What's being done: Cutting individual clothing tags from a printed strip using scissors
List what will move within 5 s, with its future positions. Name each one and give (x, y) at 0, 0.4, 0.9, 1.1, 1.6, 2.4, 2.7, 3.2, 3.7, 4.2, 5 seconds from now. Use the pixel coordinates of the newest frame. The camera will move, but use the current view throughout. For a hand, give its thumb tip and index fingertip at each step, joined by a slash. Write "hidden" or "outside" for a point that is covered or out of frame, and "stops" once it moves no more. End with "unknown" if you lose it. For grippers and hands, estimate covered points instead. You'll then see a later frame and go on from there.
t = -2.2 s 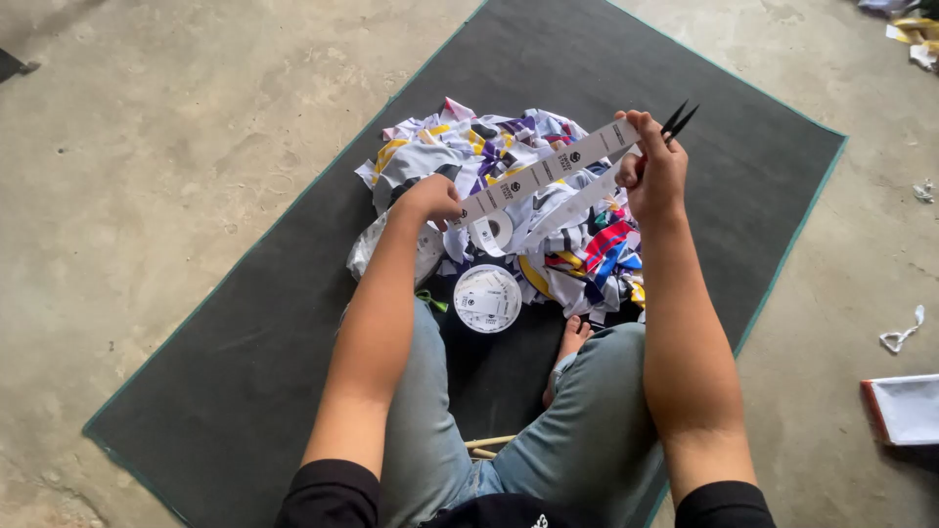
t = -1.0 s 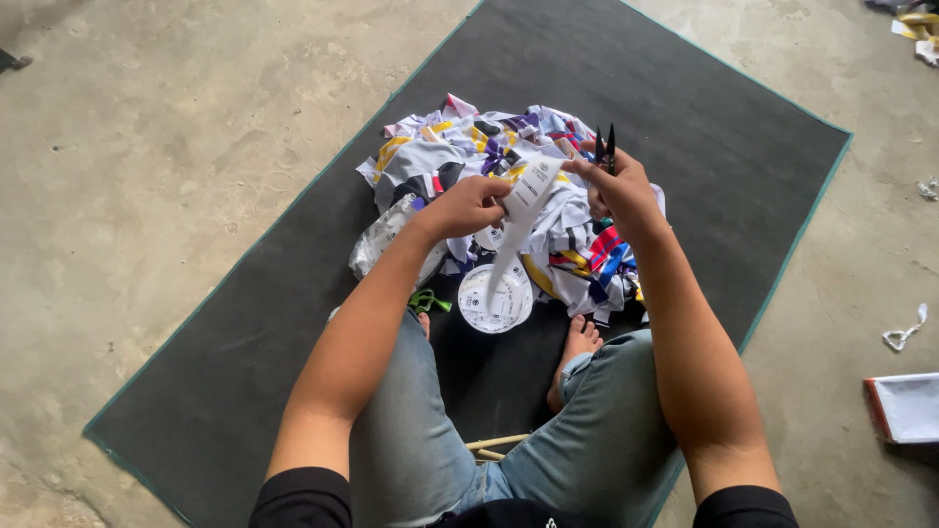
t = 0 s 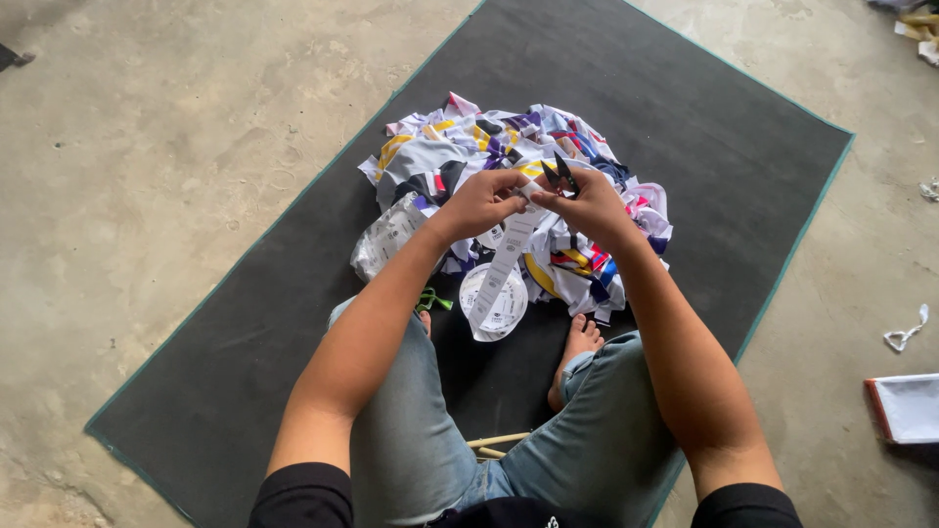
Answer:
white printed tag strip: (512, 239) (523, 238) (522, 238) (522, 236) (522, 234) (527, 230) (517, 230) (523, 218) (479, 222) (483, 223) (469, 215)
black thread snips: (562, 179) (575, 168) (589, 162) (582, 166) (578, 163) (588, 159) (577, 157) (583, 159) (623, 199) (572, 181) (570, 168)
left hand: (525, 200)/(535, 196) (528, 192)/(534, 193) (535, 193)/(534, 172) (540, 192)/(536, 177) (528, 189)/(532, 183) (532, 174)/(532, 142) (538, 159)/(533, 130) (523, 157)/(517, 137) (454, 153)/(449, 139) (474, 168)/(471, 152) (469, 158)/(468, 145)
right hand: (532, 197)/(537, 180) (545, 183)/(551, 175) (552, 178)/(561, 165) (543, 181)/(551, 165) (543, 181)/(550, 165) (553, 175)/(560, 155) (546, 171)/(551, 153) (549, 172)/(555, 154) (607, 206)/(615, 193) (569, 187)/(565, 172) (574, 174)/(564, 162)

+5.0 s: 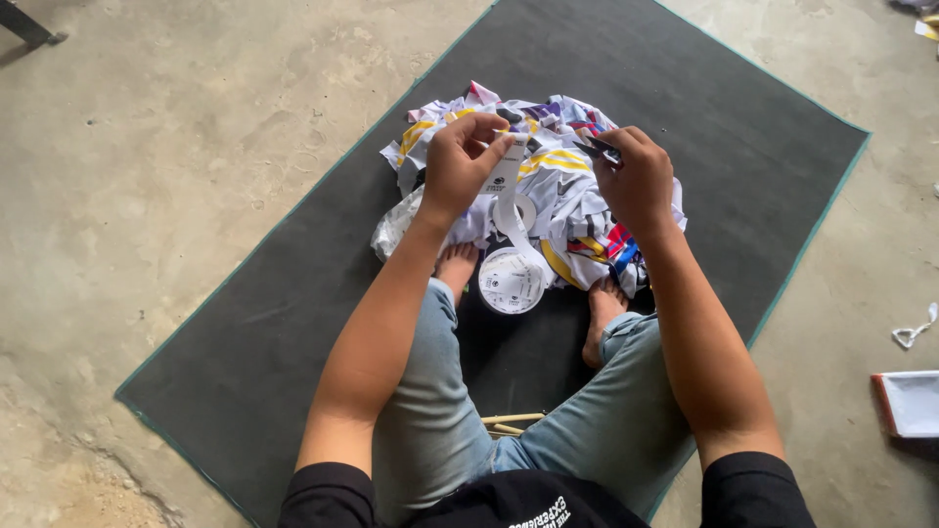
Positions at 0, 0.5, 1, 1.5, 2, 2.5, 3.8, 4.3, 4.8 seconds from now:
white printed tag strip: (506, 191) (512, 202) (520, 202) (541, 189) (547, 175) (577, 173) (568, 185) (567, 177) (566, 178)
black thread snips: (602, 150) (598, 145) (586, 146) (606, 146) (618, 146) (647, 146) (616, 154) (619, 159) (607, 158)
left hand: (509, 136)/(508, 124) (520, 149)/(519, 138) (540, 151)/(540, 137) (550, 143)/(552, 128) (562, 138)/(567, 117) (587, 147)/(595, 115) (579, 176)/(591, 138) (576, 173)/(585, 120) (571, 178)/(581, 126)
right hand: (605, 156)/(597, 144) (602, 155)/(596, 140) (583, 151)/(579, 141) (593, 147)/(595, 139) (587, 144)/(598, 122) (598, 157)/(617, 118) (621, 132)/(625, 125) (630, 129)/(626, 133) (624, 133)/(605, 161)

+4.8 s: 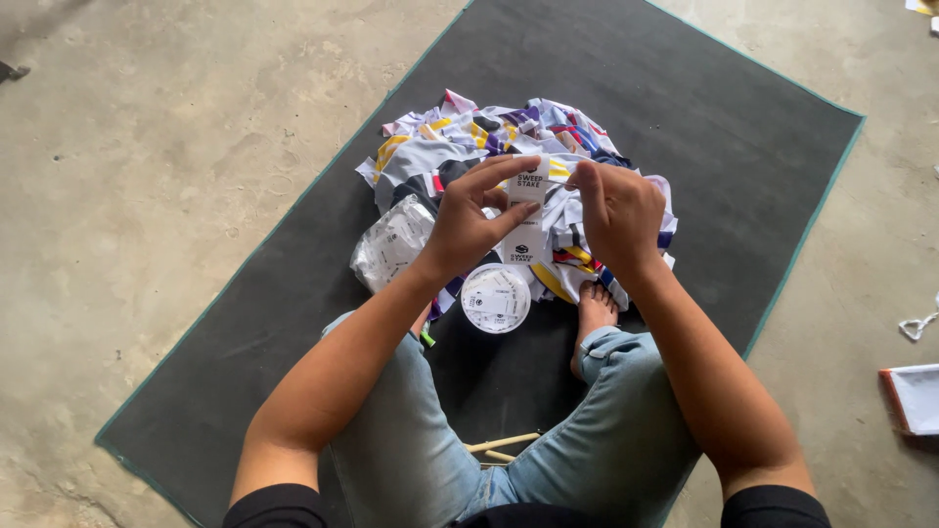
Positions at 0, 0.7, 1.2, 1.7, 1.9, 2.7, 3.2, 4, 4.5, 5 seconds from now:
black thread snips: (569, 185) (565, 198) (560, 203) stops
right hand: (584, 159)/(569, 186) (579, 165)/(570, 162) (571, 170)/(563, 167) (572, 171)/(563, 166) (571, 169)/(563, 164) (571, 170)/(562, 164) (572, 171)/(564, 174) (574, 172)/(573, 180) stops

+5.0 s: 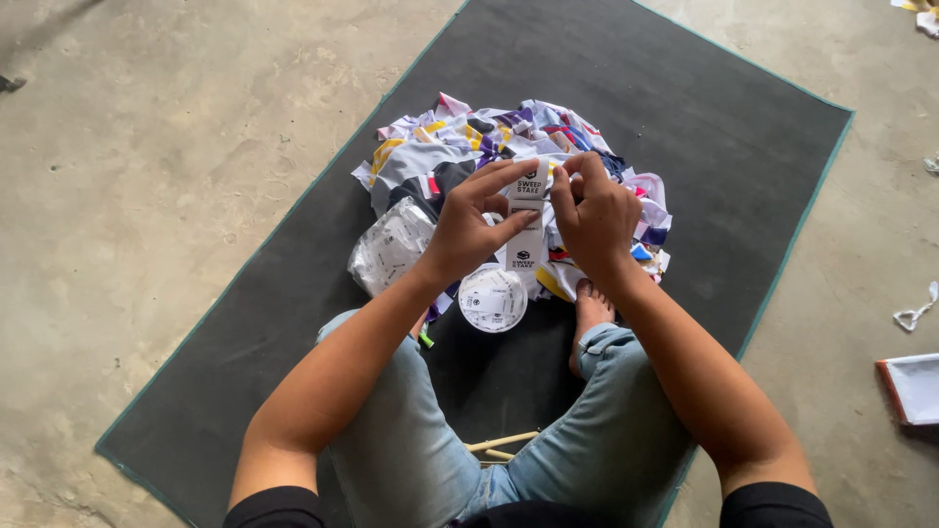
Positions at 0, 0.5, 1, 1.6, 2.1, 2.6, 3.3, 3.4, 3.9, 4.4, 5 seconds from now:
white printed tag strip: (525, 214) (524, 214) (524, 214) (526, 217) (522, 210) (510, 203) (483, 205) (475, 207) (471, 223) (464, 223) (493, 208)
black thread snips: (544, 199) (543, 199) (542, 201) (541, 203) (570, 195) (533, 258) (535, 273) (545, 282) (530, 268) (515, 291) (541, 230)
left hand: (532, 215)/(535, 157) (533, 214)/(534, 154) (532, 217)/(534, 156) (537, 217)/(539, 157) (533, 211)/(532, 149) (520, 194)/(514, 136) (475, 167)/(462, 130) (466, 173)/(455, 138) (475, 208)/(470, 166) (461, 182)/(456, 153) (502, 199)/(504, 173)
right hand: (561, 170)/(564, 173) (559, 171)/(564, 171) (560, 172)/(564, 173) (555, 173)/(561, 177) (562, 170)/(541, 183) (514, 238)/(502, 239) (525, 257)/(529, 275) (527, 274)/(522, 277) (509, 249)/(481, 231) (504, 275)/(501, 281) (531, 206)/(509, 182)

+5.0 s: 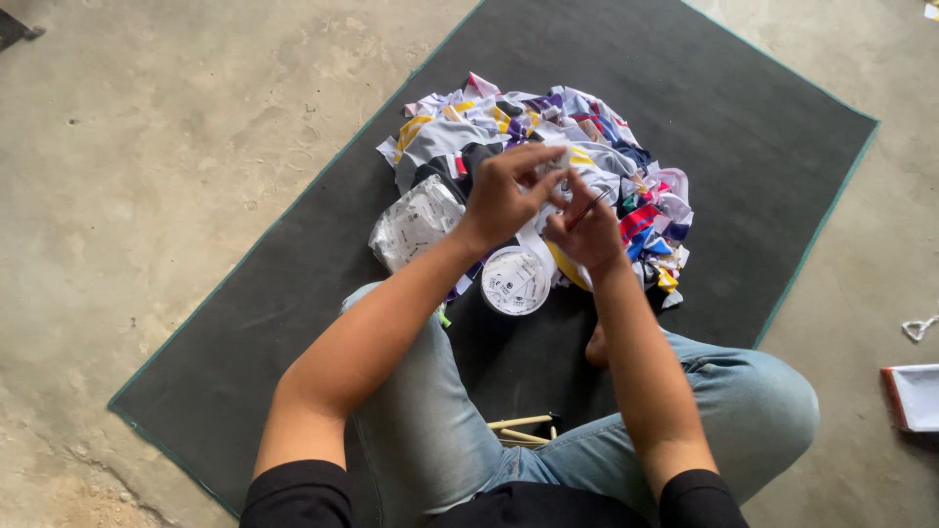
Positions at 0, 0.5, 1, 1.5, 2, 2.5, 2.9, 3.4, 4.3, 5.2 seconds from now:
white printed tag strip: (549, 183) (624, 151) (605, 150) (603, 174) (596, 213) (585, 202) (583, 209) (568, 253) (549, 146) (607, 213)
black thread snips: (590, 210) (723, 111) (656, 143) (657, 149) (653, 166) (614, 193) (607, 204) (608, 211) (737, 163) (646, 171)
left hand: (564, 173)/(571, 146) (558, 218)/(570, 211) (559, 192)/(551, 153) (576, 233)/(546, 232) (561, 222)/(549, 168) (581, 208)/(586, 158) (581, 207)/(587, 141) (581, 191)/(598, 164) (461, 149)/(439, 151) (589, 168)/(586, 148)
right hand: (582, 185)/(562, 160) (709, 83)/(654, 69) (642, 107)/(591, 105) (640, 110)/(604, 108) (638, 134)/(596, 136) (586, 165)/(554, 166) (585, 177)/(561, 191) (580, 181)/(557, 201) (728, 126)/(672, 138) (630, 137)/(589, 156)

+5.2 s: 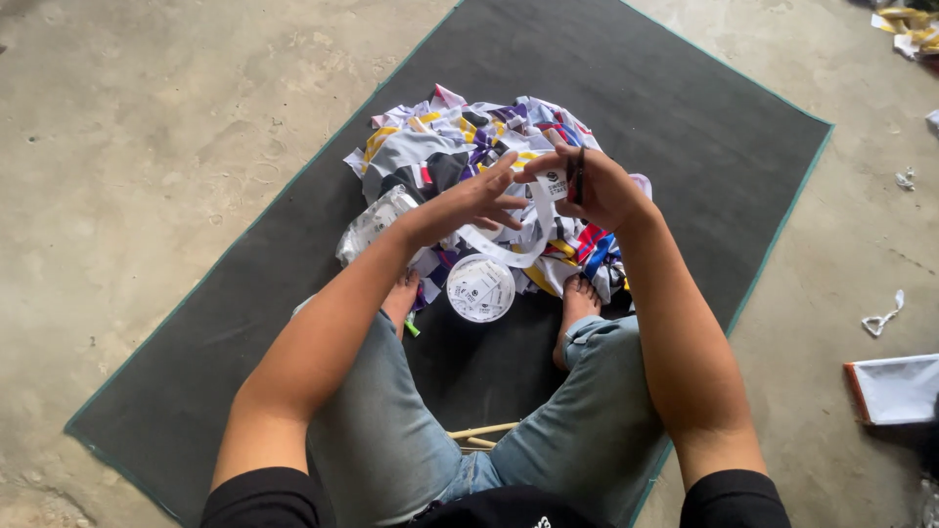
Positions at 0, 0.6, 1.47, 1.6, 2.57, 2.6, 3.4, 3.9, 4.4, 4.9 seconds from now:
white printed tag strip: (543, 217) (534, 185) (486, 144) (476, 143) (509, 204) (509, 197) (475, 171) (471, 182) (527, 237) (513, 225)
black thread snips: (577, 176) (561, 181) (584, 217) (593, 216) (547, 199) (546, 199) (600, 187) (588, 187) (552, 204) (559, 191)
left hand: (510, 174)/(520, 154) (475, 151)/(524, 138) (371, 96)/(396, 74) (345, 91)/(364, 71) (496, 162)/(513, 148) (494, 160)/(509, 144) (388, 148)/(355, 134) (416, 196)/(381, 160) (512, 220)/(499, 181) (501, 175)/(510, 144)
right hand: (558, 143)/(523, 162) (547, 145)/(512, 157) (566, 197)/(595, 216) (575, 200)/(605, 220) (523, 171)/(508, 195) (522, 172)/(508, 200) (581, 170)/(580, 201) (573, 167)/(575, 194) (534, 179)/(522, 184) (542, 157)/(511, 169)

